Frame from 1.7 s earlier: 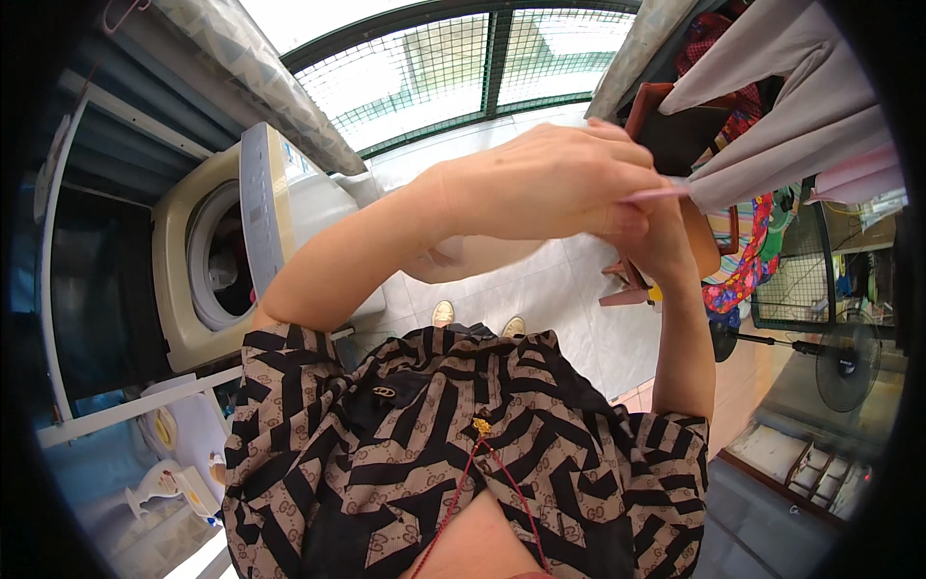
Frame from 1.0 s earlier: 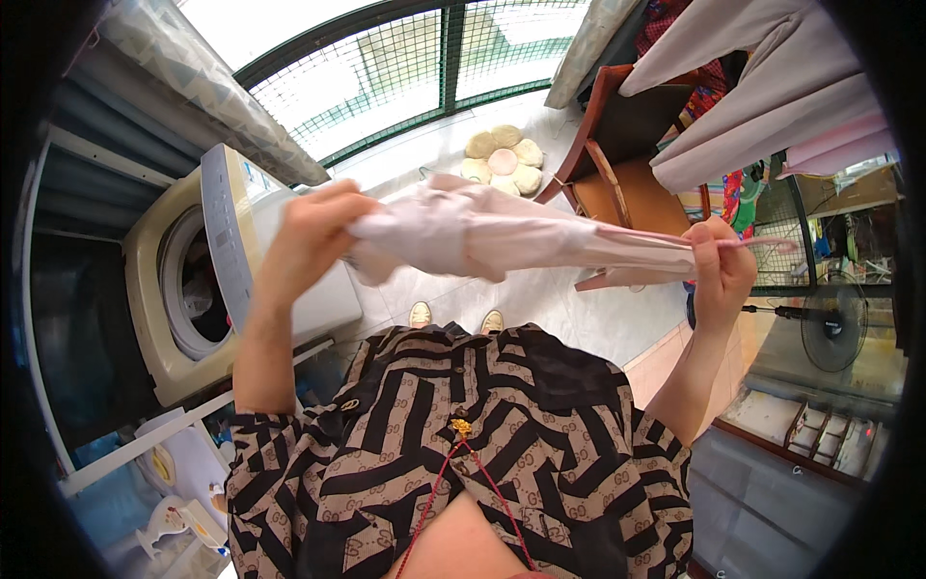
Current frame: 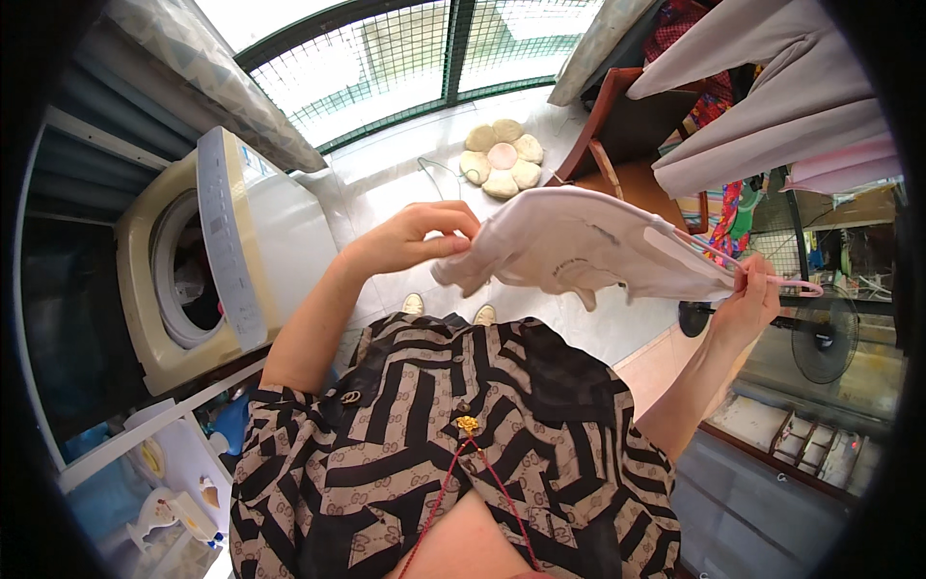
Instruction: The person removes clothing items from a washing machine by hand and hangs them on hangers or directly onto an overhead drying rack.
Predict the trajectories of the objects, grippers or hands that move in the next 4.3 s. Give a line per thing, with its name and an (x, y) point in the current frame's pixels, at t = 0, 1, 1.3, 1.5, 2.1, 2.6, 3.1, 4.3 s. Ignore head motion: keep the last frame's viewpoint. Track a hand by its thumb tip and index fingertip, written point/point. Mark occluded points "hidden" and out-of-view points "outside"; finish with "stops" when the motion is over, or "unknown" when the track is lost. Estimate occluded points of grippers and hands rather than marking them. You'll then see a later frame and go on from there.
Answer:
white T-shirt: (572, 249) (563, 253) (523, 202) (497, 157) (469, 109) (498, 105) (481, 141) (597, 171)
pink clothes hanger: (723, 261) (630, 190) (613, 114) (588, 52) outside outside (562, 31) (786, 88)
left hand: (468, 252)/(473, 247) (493, 153)/(486, 149) (430, 66)/(418, 74) (392, 19)/(379, 34) outside outside (421, 27)/(417, 34) outside
right hand: (760, 264)/(746, 278) (668, 187)/(640, 191) (690, 209)/(700, 169) (650, 199)/(674, 160) (639, 127)/(688, 116) (743, 149)/(753, 135) (662, 150)/(658, 135) (800, 295)/(798, 263)

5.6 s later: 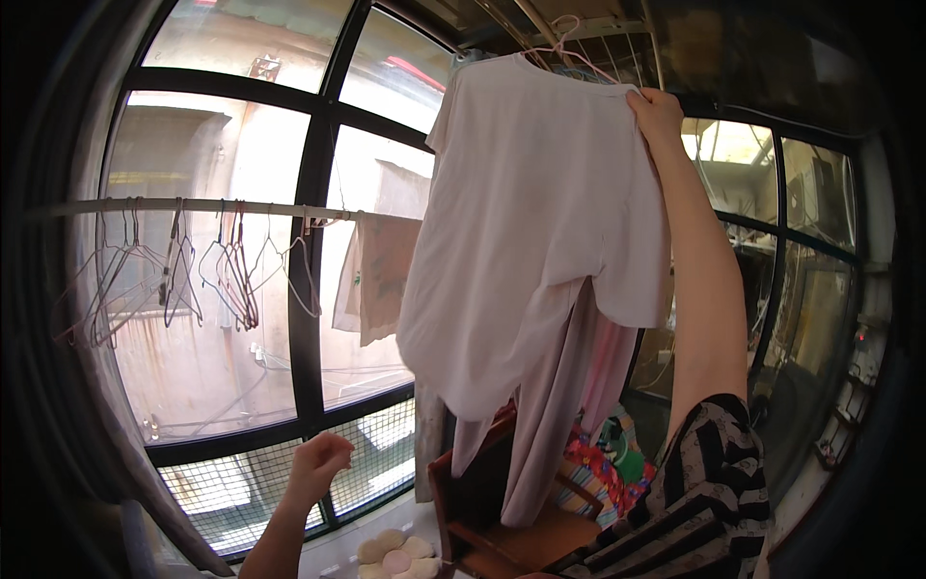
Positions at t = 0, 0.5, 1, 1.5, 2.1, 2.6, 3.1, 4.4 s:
white T-shirt: (528, 224) (519, 166) (500, 177) (526, 308) stops
pink clothes hanger: (564, 55) (550, 33) (530, 46) hidden hidden hidden hidden hidden
left hand: (347, 456)/(351, 452) (347, 448)/(349, 443) (346, 451)/(347, 447) (362, 480)/(364, 478) (345, 548)/(345, 544) outside unknown
right hand: (629, 94)/(632, 97) (595, 62)/(599, 63) (581, 74)/(590, 72) (510, 259)/(506, 236) (472, 427)/(465, 423) (332, 548)/(322, 543) outside outside

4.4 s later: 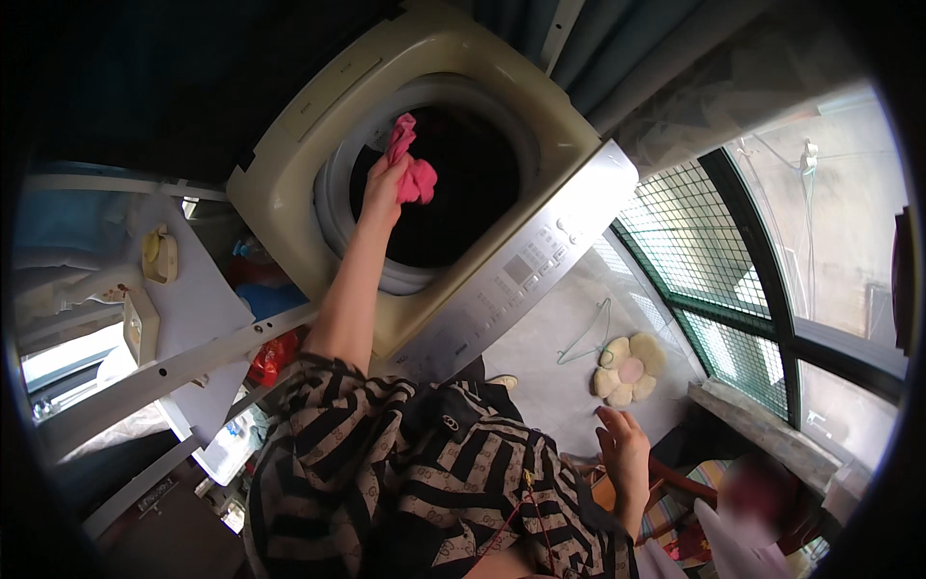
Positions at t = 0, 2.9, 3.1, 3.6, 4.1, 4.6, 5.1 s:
bright pink underwear: (411, 164) (662, 449) (678, 486) (718, 516) (738, 567) (781, 536) (784, 557)
left hand: (403, 156)/(408, 151) (681, 403)/(682, 384) (712, 444)/(730, 417) (726, 533)/(739, 518) outside (783, 539)/(806, 547) unknown
right hand: (602, 434)/(608, 414) (597, 475)/(593, 454) (641, 506)/(646, 487) (671, 505)/(696, 514) (739, 516)/(759, 507) (781, 562)/(790, 556) unknown

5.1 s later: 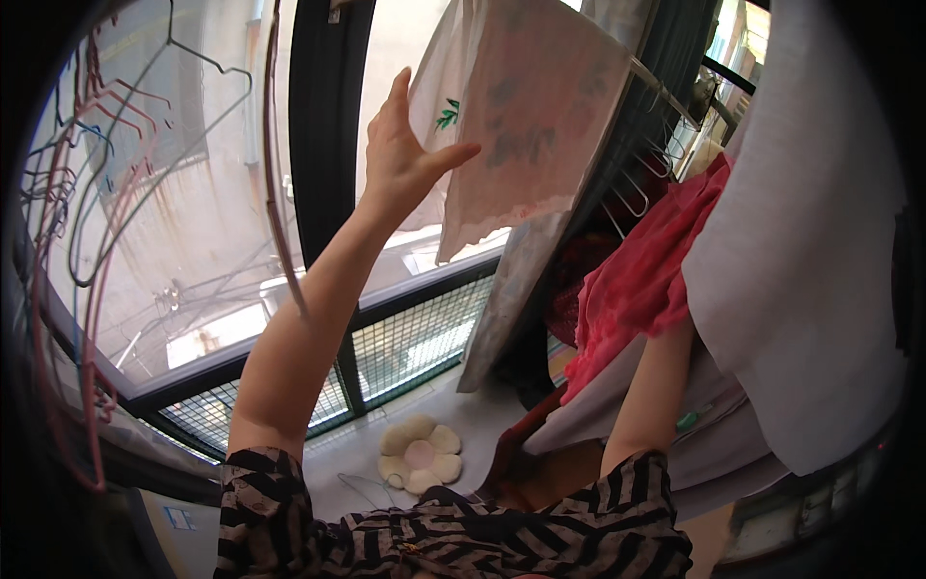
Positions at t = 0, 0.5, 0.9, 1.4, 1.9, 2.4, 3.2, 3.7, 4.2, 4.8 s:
bright pink underwear: (644, 275) (635, 294) (629, 313) (631, 297) (600, 276) (595, 281) (589, 287) (543, 274) (556, 266) (539, 280)
left hand: (473, 153)/(413, 76) (562, 299)/(576, 272) (602, 258)/(599, 245) (622, 233)/(625, 229) (640, 257)/(640, 254) (595, 225)/(592, 218) (582, 238)/(596, 225) (513, 306)/(518, 289) (573, 233)/(575, 226) (614, 264)/(613, 258)
right hand: (717, 220)/(715, 196) (690, 250)/(685, 234) (697, 268)/(690, 257) (678, 242)/(670, 235) (641, 211)/(631, 208) (619, 224)/(609, 235) (658, 198)/(650, 191) (670, 206)/(657, 200) (663, 208)/(650, 201) (606, 257)/(596, 252)

